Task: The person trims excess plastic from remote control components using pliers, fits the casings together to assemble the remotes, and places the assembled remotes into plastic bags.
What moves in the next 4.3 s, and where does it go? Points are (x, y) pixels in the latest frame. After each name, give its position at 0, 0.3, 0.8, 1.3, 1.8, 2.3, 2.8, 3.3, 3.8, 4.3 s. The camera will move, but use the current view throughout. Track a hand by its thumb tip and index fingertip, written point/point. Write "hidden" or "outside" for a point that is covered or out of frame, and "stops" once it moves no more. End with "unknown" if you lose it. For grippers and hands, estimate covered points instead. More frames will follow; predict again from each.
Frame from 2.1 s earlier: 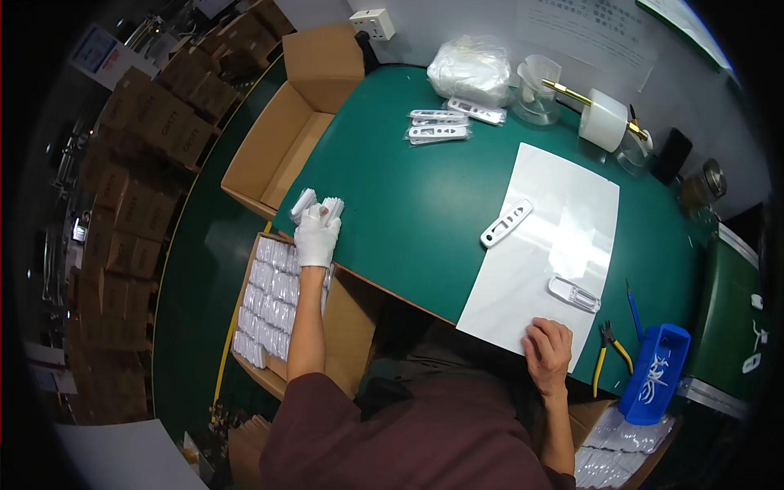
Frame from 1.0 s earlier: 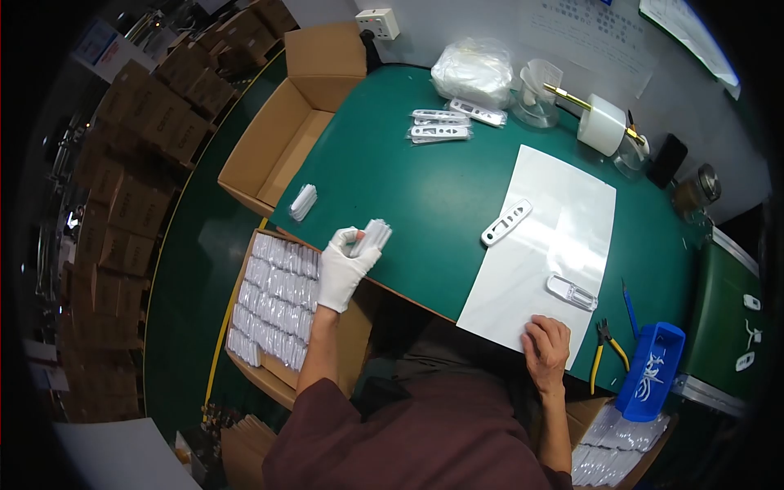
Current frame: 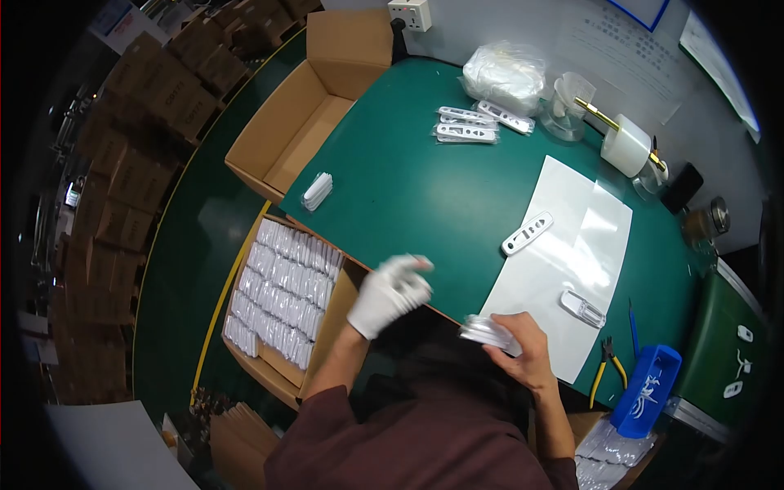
stack of white plastic covers: (489, 332) (528, 324) (527, 324) (530, 323) (542, 313) (531, 316) stops
stack of white plastic covers: (317, 191) (317, 191) (317, 190) (414, 246) (511, 331) (518, 331) stops
left hand: (429, 289)/(425, 262) (317, 211)/(280, 187) (324, 202)/(300, 178) (414, 262)/(406, 230) (500, 342)/(507, 305) (507, 341)/(512, 307) (513, 343)/(512, 309) (512, 342)/(527, 284) (512, 343)/(535, 288) (513, 337)/(535, 289)
right hand: (488, 347)/(493, 319) (523, 339)/(538, 310) (520, 337)/(536, 311) (523, 337)/(537, 313) (535, 327)/(544, 306) (536, 328)/(537, 309) (539, 324)/(536, 308) (536, 322)/(542, 303) (544, 314)/(549, 293) (542, 311)/(543, 296)

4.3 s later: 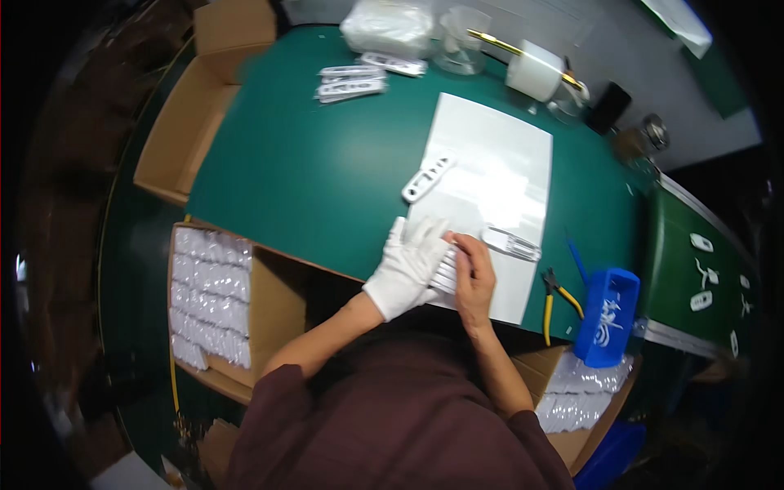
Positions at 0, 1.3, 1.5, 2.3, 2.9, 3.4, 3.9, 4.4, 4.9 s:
stack of white plastic covers: (446, 263) (310, 293) (210, 344) (206, 363) stops
stack of white plastic covers: (441, 281) (310, 308) (211, 353) (207, 371) stops
left hand: (438, 289)/(447, 233) (334, 302)/(307, 281) (222, 339)/(204, 342) (219, 366)/(200, 370) (218, 370)/(200, 368) (219, 361)/(200, 364) (220, 359)/(195, 362) (221, 361)/(198, 356) (238, 284)/(222, 257)
right hand: (460, 254)/(458, 238) (478, 257)/(467, 237) (473, 258)/(462, 240) (466, 260)/(458, 243) (462, 261)/(455, 244) (458, 262)/(453, 244) (458, 261)/(454, 244) (455, 261)/(450, 247) (570, 359)/(564, 348)

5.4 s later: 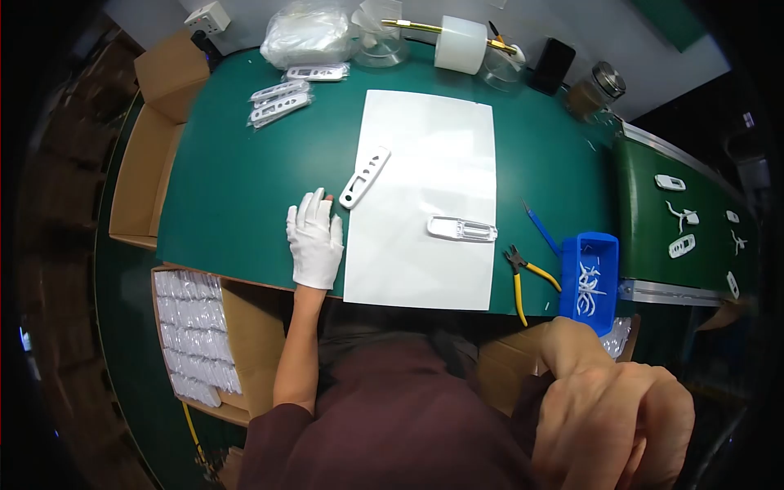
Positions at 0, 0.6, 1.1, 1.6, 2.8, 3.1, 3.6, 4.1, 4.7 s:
white remote front casing: (365, 176) (365, 176) (365, 176) (365, 176) (365, 176) (365, 176) (365, 176) (365, 176) (356, 118)
left hand: (335, 219)/(328, 200) (336, 219)/(327, 202) (337, 220)/(327, 202) (337, 219)/(329, 202) (337, 219)/(329, 202) (337, 219)/(329, 202) (335, 221)/(327, 203) (344, 220)/(328, 199) (349, 137)/(335, 123)
right hand: outside (589, 396)/(574, 412) outside outside outside unknown

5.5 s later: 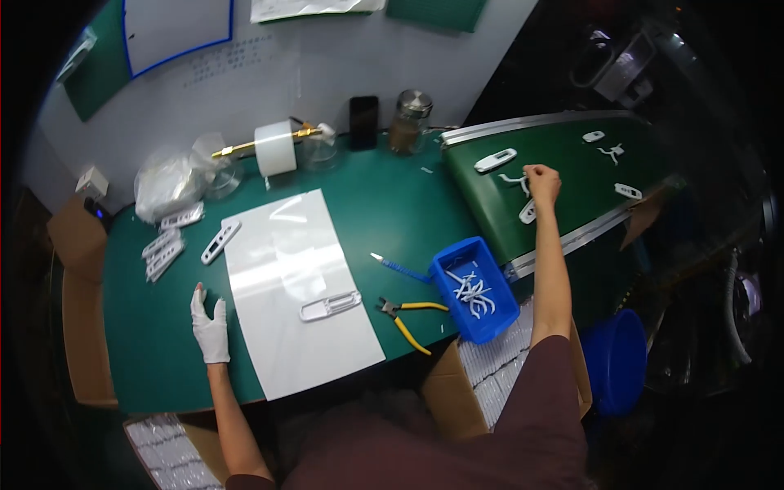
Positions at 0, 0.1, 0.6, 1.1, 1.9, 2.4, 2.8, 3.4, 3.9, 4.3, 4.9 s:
small white battery cover: (528, 186) (528, 181) (364, 338) (354, 298) (436, 286) (449, 286) (457, 288) (462, 291) (408, 324) (397, 337) (426, 368)
white branched plastic sprue: (514, 180) (515, 176) (393, 336) (390, 286) (469, 290) (480, 290) (489, 291) hidden hidden hidden hidden
yellow-handled cutting pliers: (403, 316) (403, 316) (403, 316) (410, 322) (460, 328) (471, 327) (480, 324) (492, 316) (542, 210) (519, 211) (467, 294)
white remote front casing: (529, 211) (529, 211) (529, 211) (529, 211) (529, 211) (529, 211) (529, 211) (529, 211) (529, 211) (511, 220) (461, 319)
left hand: (219, 302)/(198, 285) (225, 316)/(204, 300) (358, 347)/(351, 321) (338, 306)/(340, 291) (416, 284)/(421, 275) (427, 283)/(432, 276) (438, 285)/(441, 277) (444, 285)/(448, 282) (405, 275)/(403, 308) (410, 285)/(408, 313) (464, 325)/(464, 309)
right hand: (524, 166)/(529, 167) (526, 165)/(528, 166) (402, 341)/(396, 336) (416, 340)/(424, 307) (472, 338)/(450, 323) (484, 339)/(463, 322) (491, 336)/(471, 323) (506, 329)/(485, 316) (533, 218)/(545, 206) (520, 222)/(523, 208) (470, 303)/(470, 283)

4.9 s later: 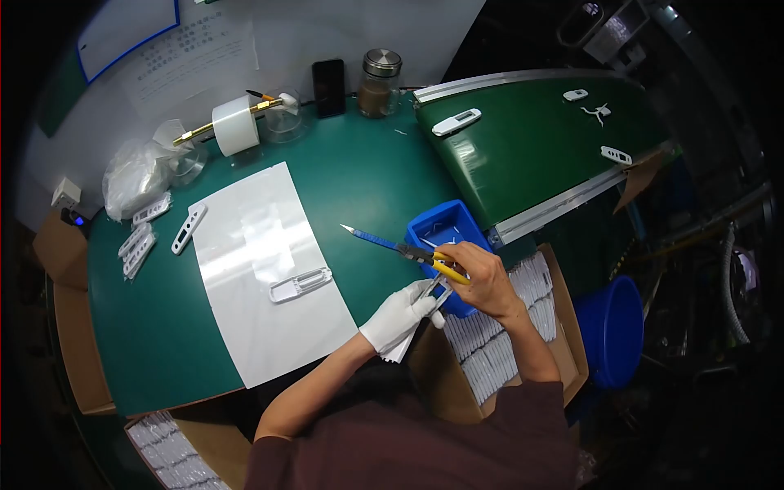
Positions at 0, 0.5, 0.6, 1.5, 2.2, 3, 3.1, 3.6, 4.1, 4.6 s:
small white battery cover: (398, 347) (393, 335) (393, 335) (392, 329) (255, 364) hidden hidden hidden hidden (311, 363)
yellow-handled cutting pliers: (439, 265) (458, 270) (459, 271) (481, 279) (383, 287) (379, 288) (379, 288) (379, 288) (379, 288) (393, 281)
white remote front casing: (434, 292) (424, 258) (424, 258) (425, 264) (263, 286) (211, 283) stops
white remote back casing: (456, 121) (456, 121) (456, 121) (456, 121) (456, 121) (456, 121) (456, 121) (422, 139) (352, 298) (332, 281)
left hand: (438, 298)/(439, 280) (411, 280)/(414, 268) (412, 279)/(414, 267) (411, 272)/(417, 265) (247, 312)/(259, 305) (188, 321)/(183, 292) (189, 327)/(178, 302) (243, 339)/(233, 320) (337, 323)/(337, 309) (339, 314)/(346, 295)
right hand: (443, 275)/(441, 253) (465, 281)/(465, 251) (464, 282)/(463, 252) (479, 275)/(466, 278) (383, 301)/(395, 274) (399, 228)/(407, 203) (426, 171)/(430, 149) (442, 152)/(438, 137) (381, 307)/(379, 282) (396, 303)/(395, 268)

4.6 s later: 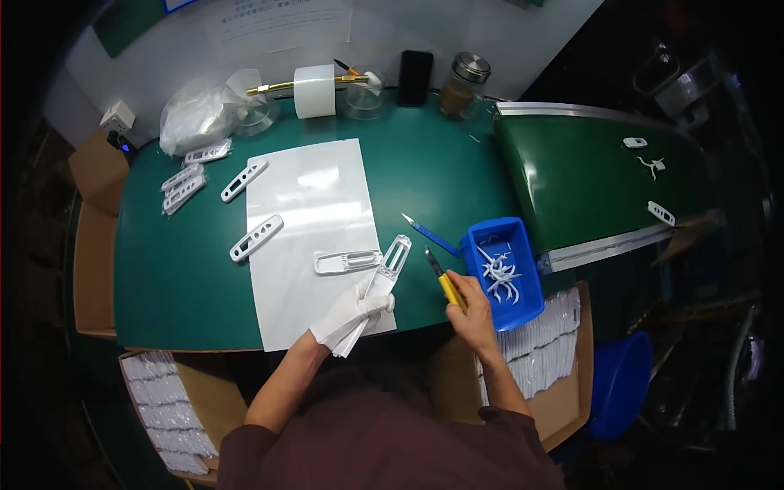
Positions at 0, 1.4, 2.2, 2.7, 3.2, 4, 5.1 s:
small white battery cover: (345, 342) (448, 315) (359, 332) (343, 353) (329, 371) (316, 369) (305, 336)
yellow-handled cutting pliers: (445, 281) (507, 304) (443, 293) (427, 273) stops
white remote back casing: (390, 266) (498, 268) (394, 242) (383, 314) (374, 313) (372, 324) (332, 237)
left hand: (389, 300)/(397, 283) (481, 285)/(494, 275) (382, 276)/(392, 264) (356, 330)/(368, 302) (357, 333)/(353, 307) (349, 332)/(350, 307) (289, 289)/(274, 270)
right hand: (442, 302)/(450, 268) (506, 313)/(512, 289) (441, 303)/(454, 281) (404, 289)/(398, 283) (403, 294)/(401, 293) (393, 310)/(383, 317) (319, 332)/(308, 323)

